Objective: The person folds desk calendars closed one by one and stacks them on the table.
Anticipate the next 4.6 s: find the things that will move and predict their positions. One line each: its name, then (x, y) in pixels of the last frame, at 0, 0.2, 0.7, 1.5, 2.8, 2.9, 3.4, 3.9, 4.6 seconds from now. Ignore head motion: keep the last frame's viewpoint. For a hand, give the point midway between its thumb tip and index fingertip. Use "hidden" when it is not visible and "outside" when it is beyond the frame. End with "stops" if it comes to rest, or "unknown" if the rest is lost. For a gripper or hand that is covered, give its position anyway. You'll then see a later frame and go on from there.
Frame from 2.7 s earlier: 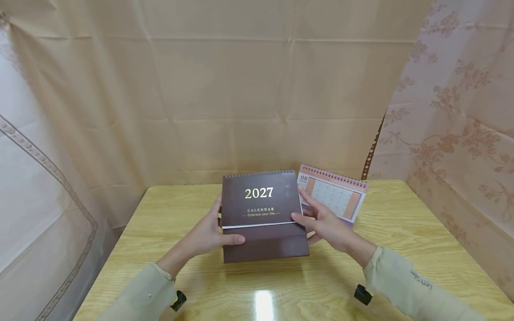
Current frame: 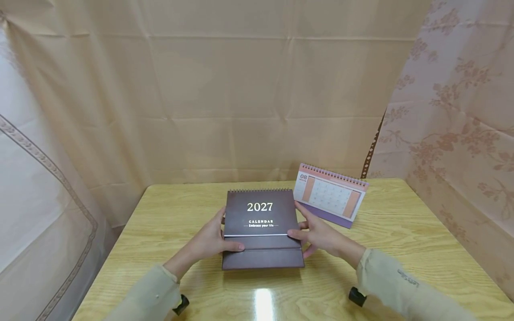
brown 2027 desk calendar: (262, 227) (261, 229) (259, 234) (257, 237) (257, 239) stops
left hand: (240, 223) (240, 225) (240, 231) (238, 230) (236, 235) (236, 236) (237, 236) (233, 237) (240, 243)
right hand: (293, 216) (291, 217) (287, 221) (285, 228) (282, 233) (282, 233) (284, 233) (289, 229) (284, 239)

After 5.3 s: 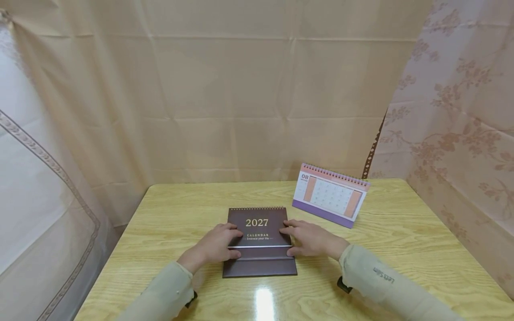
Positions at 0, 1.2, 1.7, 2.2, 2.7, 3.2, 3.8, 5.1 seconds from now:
left hand: (243, 244) (243, 245) (244, 245) (244, 244) (245, 242) (255, 237) (274, 213) (302, 169)
right hand: (284, 241) (284, 242) (284, 242) (284, 242) (285, 241) (299, 228) (341, 194) (368, 186)

